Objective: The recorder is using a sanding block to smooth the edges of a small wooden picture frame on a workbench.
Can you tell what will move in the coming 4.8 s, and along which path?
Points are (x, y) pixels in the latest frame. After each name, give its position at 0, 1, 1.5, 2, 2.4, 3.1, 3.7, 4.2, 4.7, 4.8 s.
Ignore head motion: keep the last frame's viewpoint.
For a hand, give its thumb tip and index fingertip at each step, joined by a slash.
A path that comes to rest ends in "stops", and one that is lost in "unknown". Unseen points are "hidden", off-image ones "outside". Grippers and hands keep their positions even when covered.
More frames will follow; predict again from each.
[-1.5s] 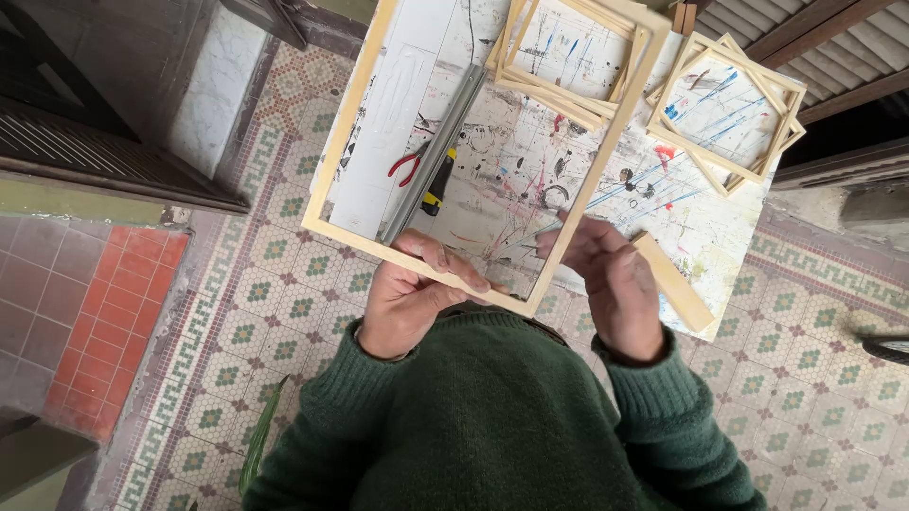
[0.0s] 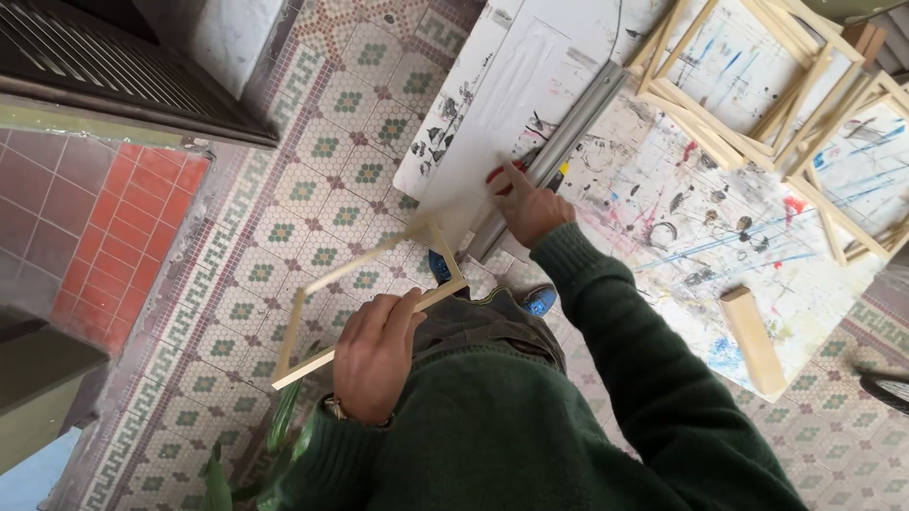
light wooden picture frame: (372, 298) (474, 200) (633, 287) (663, 334) (666, 339) (662, 344) (644, 336) (658, 386) (668, 393) (664, 391)
left hand: (423, 317)/(414, 292) (527, 340)/(551, 327) (625, 430)/(668, 416) (633, 465)/(683, 455) (631, 467)/(681, 461) (630, 469)/(673, 463) (621, 452)/(660, 449) stops
right hand: (497, 197)/(511, 161) (759, 372)/(642, 338) outside/(703, 410) outside/(715, 455) outside/(728, 469) outside/(728, 482) outside/(711, 486) outside/(732, 454) outside/(725, 463) outside/(725, 471)

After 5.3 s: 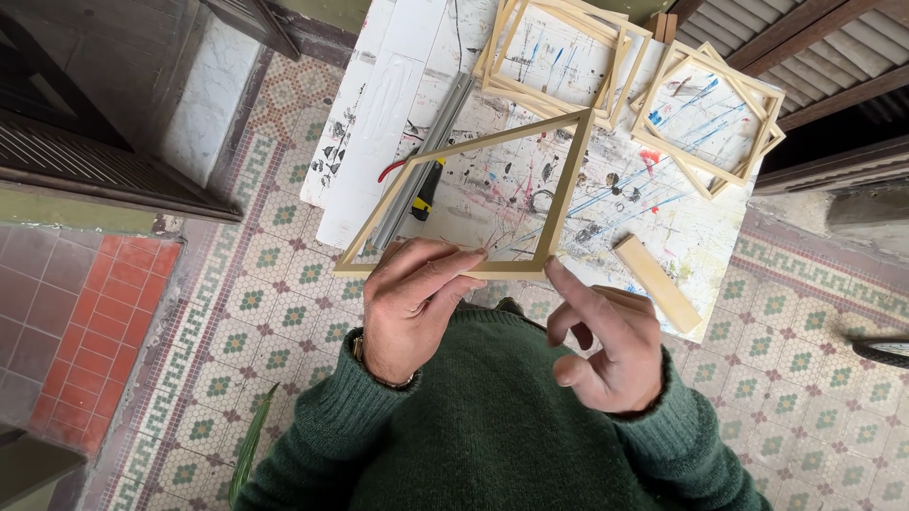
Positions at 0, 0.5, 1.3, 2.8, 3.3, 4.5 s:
light wooden picture frame: (473, 202) (485, 207) (486, 197) (409, 152) (413, 155) (434, 171)
left hand: (472, 279)/(475, 249) (470, 278)/(472, 249) (471, 278)/(473, 251) (468, 274)/(477, 255) (467, 274)/(478, 256) (532, 318)/(534, 302)
right hand: (558, 376)/(550, 268) (549, 392)/(525, 296) (561, 397)/(616, 264) (549, 370)/(603, 288) (598, 361)/(630, 290) (531, 194)/(530, 145)

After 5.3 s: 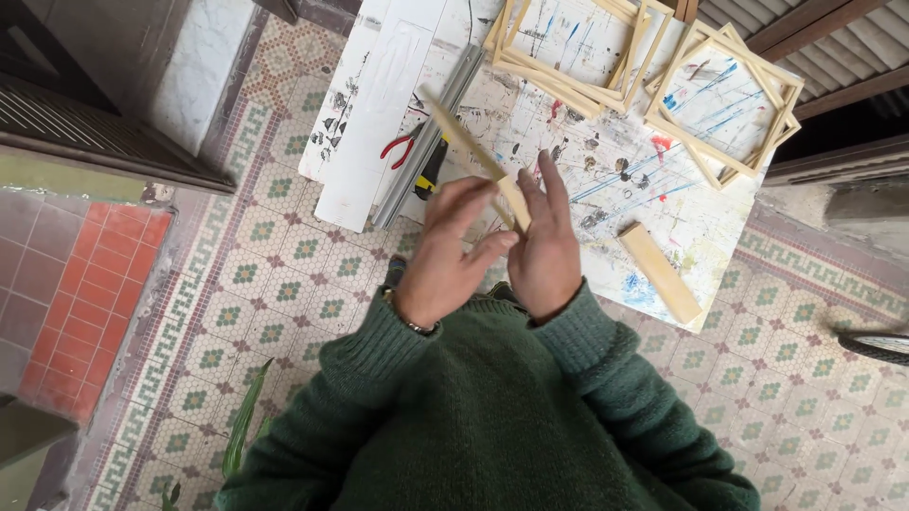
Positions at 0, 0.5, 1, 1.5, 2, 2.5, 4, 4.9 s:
light wooden picture frame: (480, 160) (341, 145) (359, 114) (267, 176) (196, 189) (200, 179) (408, 155) (422, 155)
left hand: (510, 237)/(497, 182) (457, 224)/(450, 190) (435, 239)/(437, 212) (348, 246)/(336, 222) (264, 251)/(255, 227) (264, 247)/(255, 222) (426, 277)/(448, 245) (431, 287)/(454, 257)
right hand: (523, 222)/(527, 170) (495, 284)/(532, 218) (498, 276)/(512, 230) (467, 245)/(468, 222) (413, 144)/(403, 118) (396, 124)/(388, 102) (525, 281)/(503, 272) (533, 303)/(504, 290)

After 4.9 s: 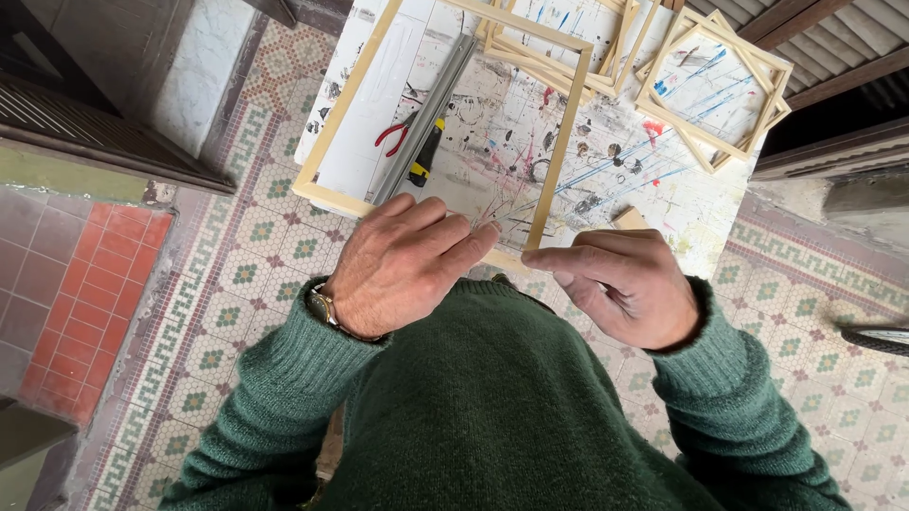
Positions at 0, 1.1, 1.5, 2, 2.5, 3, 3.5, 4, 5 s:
light wooden picture frame: (454, 125) (458, 129) (450, 130) (441, 99) (436, 90) (457, 94) (464, 94) (539, 159) (526, 142)
left hand: (463, 258)/(485, 227) (466, 262)/(486, 230) (461, 258)/(478, 227) (461, 248)/(476, 222) (462, 241)/(477, 214) (475, 243)/(485, 219) (486, 242)/(494, 226) (482, 222)/(501, 198) (484, 238)/(488, 219)
right hand: (565, 272)/(536, 258) (584, 301)/(580, 255) (581, 304)/(585, 252) (544, 354)/(553, 306) (640, 259)/(600, 229) (631, 254)/(577, 242) (625, 250)/(576, 238) (626, 253)/(583, 241) (615, 245)/(568, 234)

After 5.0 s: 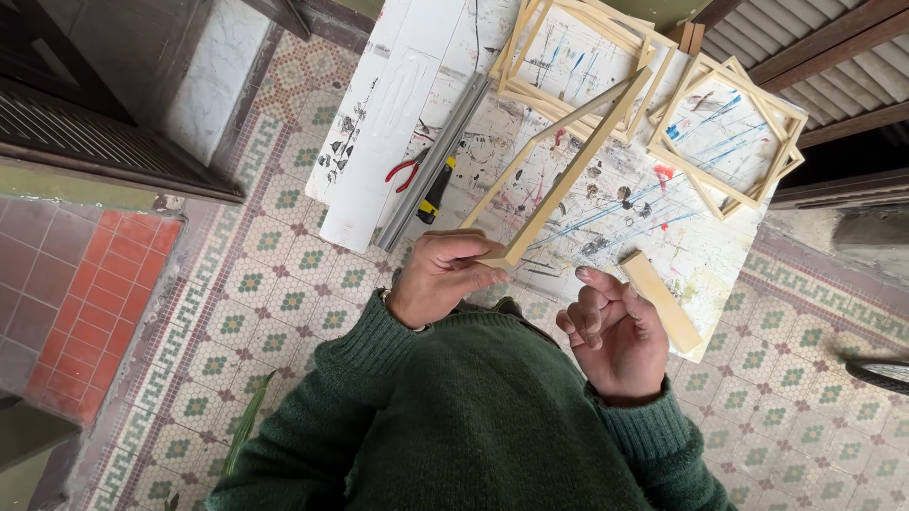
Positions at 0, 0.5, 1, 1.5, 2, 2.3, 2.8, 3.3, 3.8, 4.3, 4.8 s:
light wooden picture frame: (547, 185) (535, 195) (506, 188) (506, 188) (491, 195) (520, 229) stops
left hand: (501, 276)/(505, 256) (499, 321)/(512, 313) (543, 260)/(535, 208) (542, 247)/(543, 202) (535, 277)/(545, 264) (550, 307)/(549, 303) (532, 301)/(531, 294) (471, 329)/(446, 338) (410, 363)/(412, 371) (397, 335)/(383, 349) (381, 320)/(373, 318)
right hand: (631, 289)/(584, 275) (619, 250)/(585, 203) (536, 266)/(549, 217) (537, 263)/(545, 232) (573, 301)/(606, 269) (605, 334)/(632, 313) (729, 374)/(658, 348) (534, 344)/(532, 343) (473, 398)/(470, 401) (479, 373)/(477, 383) (492, 355)/(498, 364)

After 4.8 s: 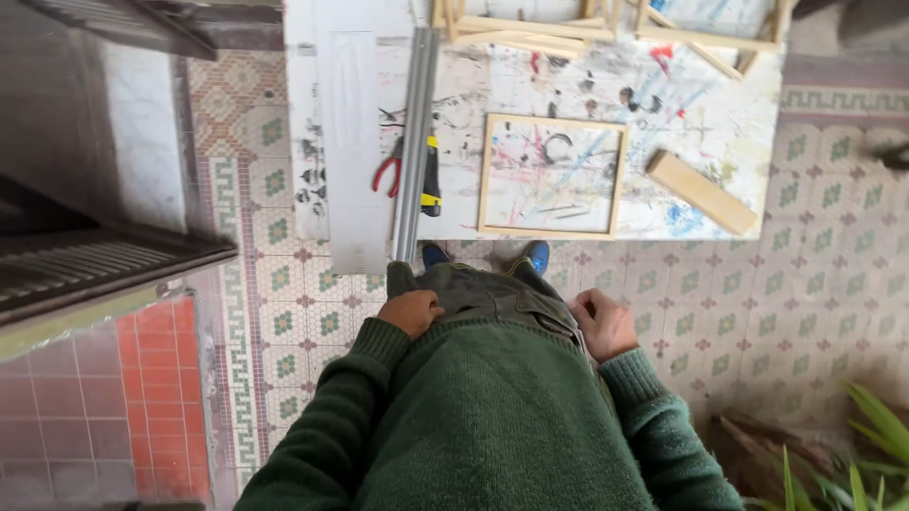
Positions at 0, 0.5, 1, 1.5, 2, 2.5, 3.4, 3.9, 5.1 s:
light wooden picture frame: (552, 177) (552, 177) (552, 177) (552, 177) (552, 177) (552, 177) (616, 175) (695, 191) (695, 179)
wooden sanding block: (702, 192) (702, 192) (702, 192) (702, 192) (702, 192) (702, 192) (751, 170) (818, 253) (766, 210)
left hand: (442, 310)/(431, 310) (543, 273)/(545, 260) (672, 185)/(649, 161) (598, 209)/(610, 228) (569, 187)/(582, 208) (543, 193)/(534, 199) (611, 240)/(612, 237) (694, 252)/(692, 248) (693, 245)/(689, 171)
right hand: (571, 303)/(579, 307) (603, 312)/(589, 322) (641, 253)/(636, 219) (734, 240)/(738, 256) (739, 218)/(733, 209) (751, 206)/(711, 218) (740, 202)/(755, 169) (810, 260)/(821, 247) (760, 222)/(758, 195)

